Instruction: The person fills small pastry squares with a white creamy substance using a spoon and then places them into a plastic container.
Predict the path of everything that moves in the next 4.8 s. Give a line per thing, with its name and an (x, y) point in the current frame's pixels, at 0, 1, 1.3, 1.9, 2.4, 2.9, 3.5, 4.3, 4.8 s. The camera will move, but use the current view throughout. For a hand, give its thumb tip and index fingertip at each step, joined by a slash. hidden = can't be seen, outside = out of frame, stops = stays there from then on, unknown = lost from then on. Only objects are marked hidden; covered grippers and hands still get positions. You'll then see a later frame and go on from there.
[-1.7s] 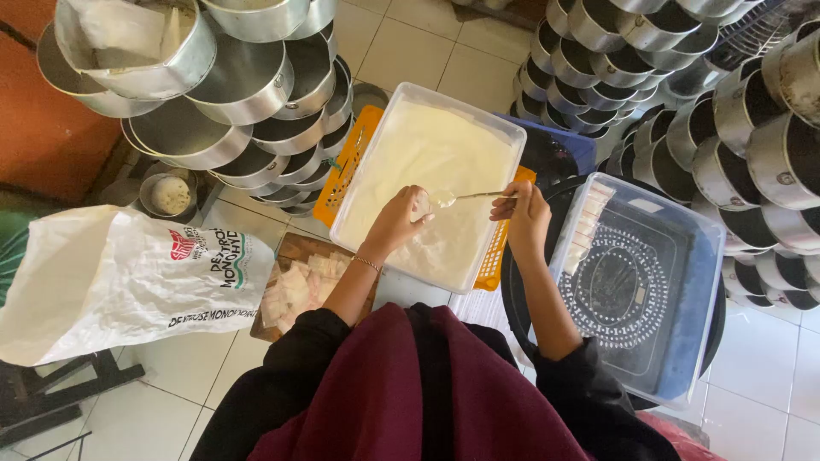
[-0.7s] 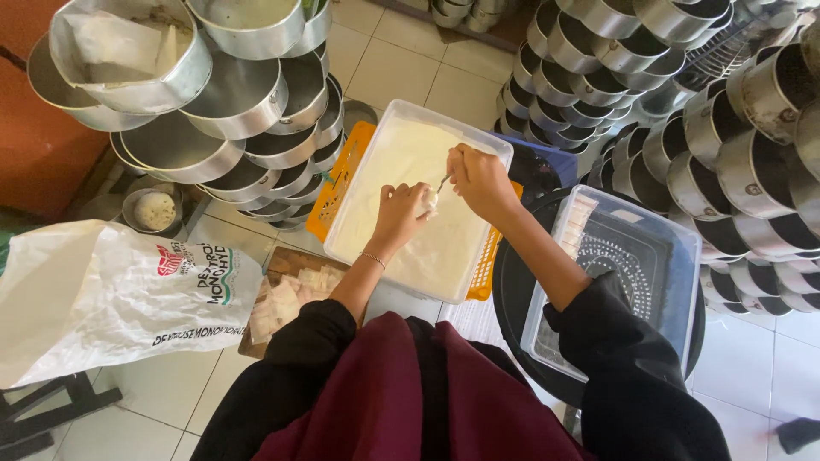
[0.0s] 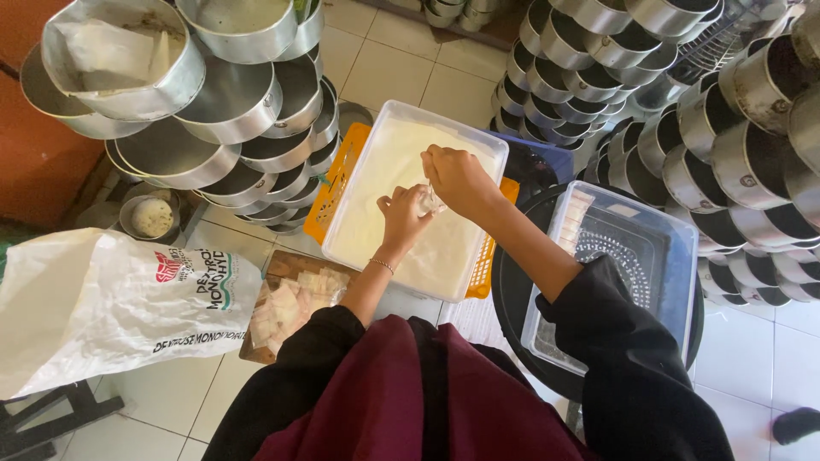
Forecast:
metal spoon: hidden hidden hidden (469, 210) (455, 213) (471, 214) (480, 189) (441, 176) (457, 208)
small clear plastic pouch: (430, 201) (427, 202) (433, 204) (392, 197) (382, 199) (399, 202) (422, 209) (433, 198) (427, 191)
left hand: (441, 211)/(430, 193) (440, 212)/(432, 184) (440, 216)/(435, 194) (408, 202)/(394, 183) (396, 203)/(382, 184) (411, 211)/(401, 191) (424, 219)/(421, 198) (445, 207)/(431, 186) (430, 202)/(423, 181)
right hand: (425, 160)/(435, 169) (427, 181)/(431, 175) (432, 163)/(443, 166) (489, 204)/(478, 212) (487, 207)/(471, 215) (513, 203)/(497, 213) (531, 167)/(510, 183) (437, 151)/(442, 159) (438, 169)/(442, 167)

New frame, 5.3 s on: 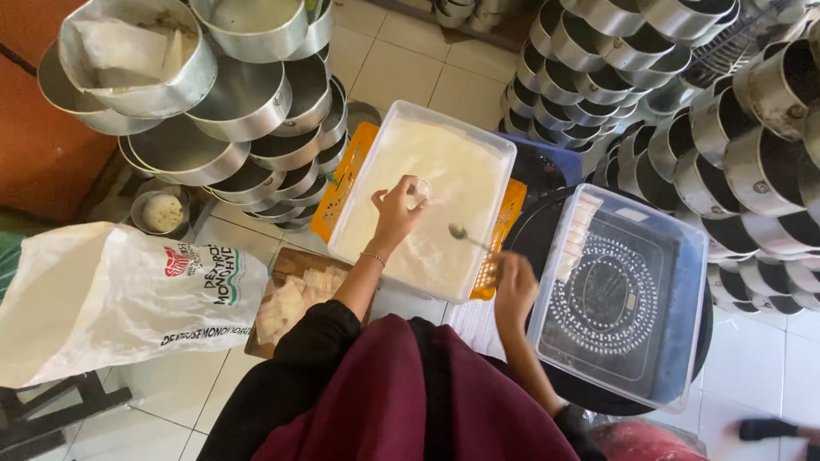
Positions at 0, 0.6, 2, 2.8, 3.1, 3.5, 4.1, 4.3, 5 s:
metal spoon: (479, 243) (453, 279) stops
small clear plastic pouch: (418, 193) (431, 200) (440, 197) (443, 197) (447, 200) (448, 201) (452, 205) (453, 205) (444, 204)
left hand: (428, 203)/(419, 182) (440, 211)/(431, 188) (436, 209)/(429, 205) (441, 198)/(437, 189) (444, 192)/(440, 189) (449, 197)/(443, 191) (442, 194)/(440, 194) stops
right hand: (512, 257)/(496, 258) (484, 261)/(494, 252) (458, 189)/(458, 185) (460, 190)/(461, 188) (456, 194)/(459, 190) (456, 199)/(460, 197) (466, 194)/(463, 197) (467, 194)/(466, 197) (449, 195)/(452, 197)

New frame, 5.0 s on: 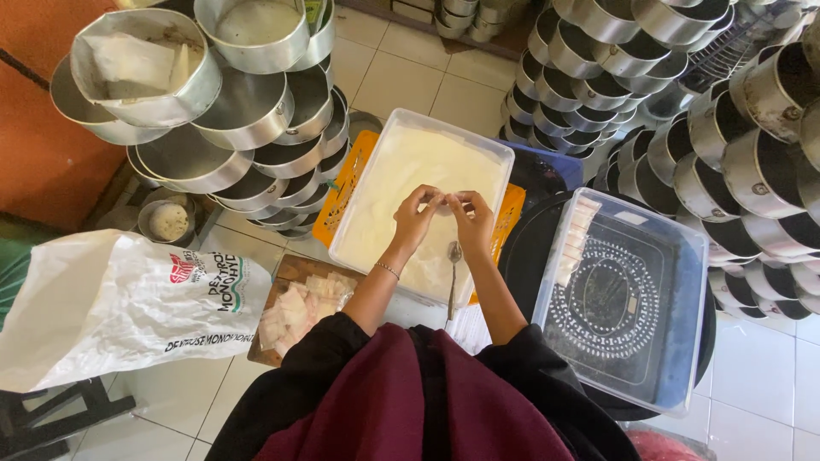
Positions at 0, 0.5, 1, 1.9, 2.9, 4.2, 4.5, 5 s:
small clear plastic pouch: (445, 205) (448, 207) (447, 204) (445, 206) (448, 210) (455, 207) (459, 206) (464, 203)
left hand: (441, 197)/(440, 197) (445, 201)/(443, 199) (442, 197)/(437, 195) (439, 198)/(439, 197) (443, 203)/(440, 202) (454, 201)/(453, 201) (455, 198)/(450, 197) (459, 194)/(459, 194)
right hand: (449, 197)/(452, 198) (455, 198)/(458, 199) (459, 193)/(455, 196) (456, 199)/(454, 196) (459, 208)/(462, 206) (464, 201)/(466, 200) (470, 199)/(473, 199) (475, 203)/(479, 201)

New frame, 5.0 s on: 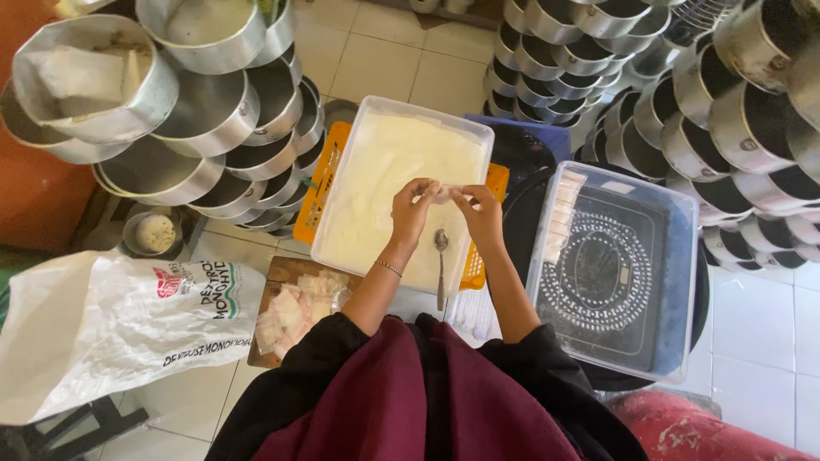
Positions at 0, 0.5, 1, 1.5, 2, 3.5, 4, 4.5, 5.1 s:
small clear plastic pouch: (443, 195) (530, 221) (557, 246) (545, 252) (549, 264) stops
small clear plastic pouch: hidden hidden hidden hidden hidden (311, 304) (320, 290) (319, 284) (316, 290)
left hand: (437, 186)/(437, 186) (523, 211)/(518, 209) (554, 252)/(548, 232) (541, 292)/(537, 272) (537, 290)/(547, 267) (271, 315)/(272, 312) (321, 302)/(316, 299) (321, 292)/(311, 285) (311, 295)/(304, 293)
right hand: (455, 193)/(458, 190) (544, 215)/(545, 213) (558, 250)/(557, 251) (547, 249)/(549, 249) (571, 235)/(579, 233) (315, 296)/(306, 286) (328, 289)/(331, 276) (322, 277)/(324, 272) (319, 277)/(319, 273)

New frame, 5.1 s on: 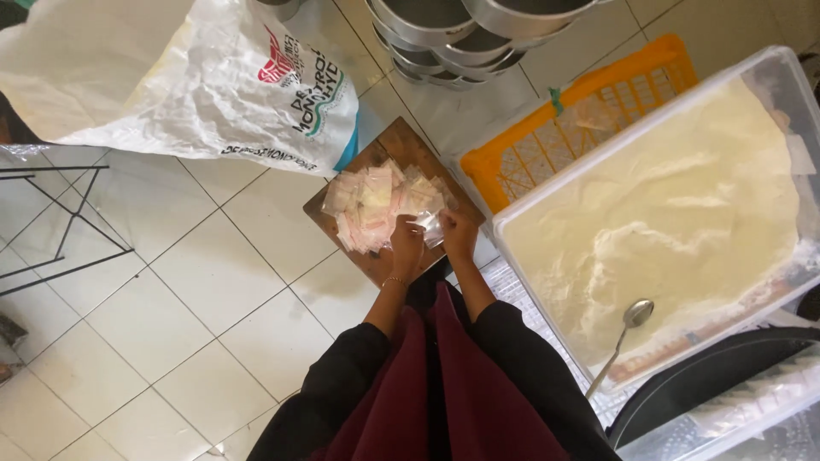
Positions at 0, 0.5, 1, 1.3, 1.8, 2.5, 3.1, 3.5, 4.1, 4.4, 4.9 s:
small clear plastic pouch: (429, 228) (431, 262) (604, 339) (730, 374) (717, 374) (682, 382) (695, 381) (705, 391) (704, 388) (707, 380) (725, 400)
left hand: (420, 228)/(414, 219) (431, 237)/(420, 219) (615, 339)/(606, 316) (703, 371)/(693, 355) (709, 365)/(699, 359) (694, 351)/(690, 334) (706, 362)/(690, 355) (705, 362)/(698, 355) (706, 363)/(698, 357) (697, 359)/(688, 352) (703, 413)/(767, 396)
right hand: (441, 215)/(444, 210) (434, 264)/(441, 251) (611, 333)/(617, 323) (700, 379)/(699, 373) (702, 378)/(691, 367) (722, 393)/(729, 384) (717, 394)/(719, 384) (732, 403)/(733, 389) stops

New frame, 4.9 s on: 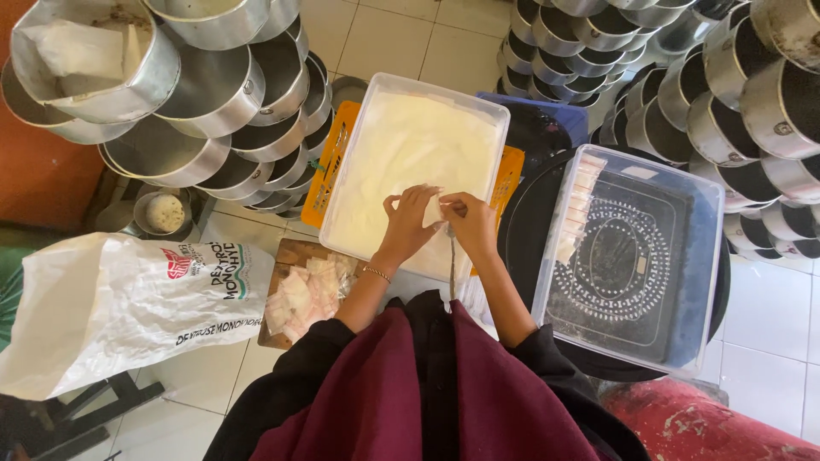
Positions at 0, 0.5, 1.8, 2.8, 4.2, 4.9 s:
metal spoon: (452, 261) (452, 261) (452, 261) (452, 258) (450, 201) (473, 191)
small clear plastic pouch: (436, 209) (433, 208) (433, 206) (413, 198) (384, 202) (394, 201)
left hand: (443, 224)/(441, 189) (439, 218)/(440, 193) (439, 214)/(442, 187) (425, 204)/(419, 180) (393, 208)/(385, 182) (401, 206)/(396, 182)
right hand: (445, 205)/(445, 199) (442, 208)/(442, 202) (438, 206)/(435, 198) (454, 270)/(455, 273) (472, 191)/(471, 191) (498, 181)/(498, 181)

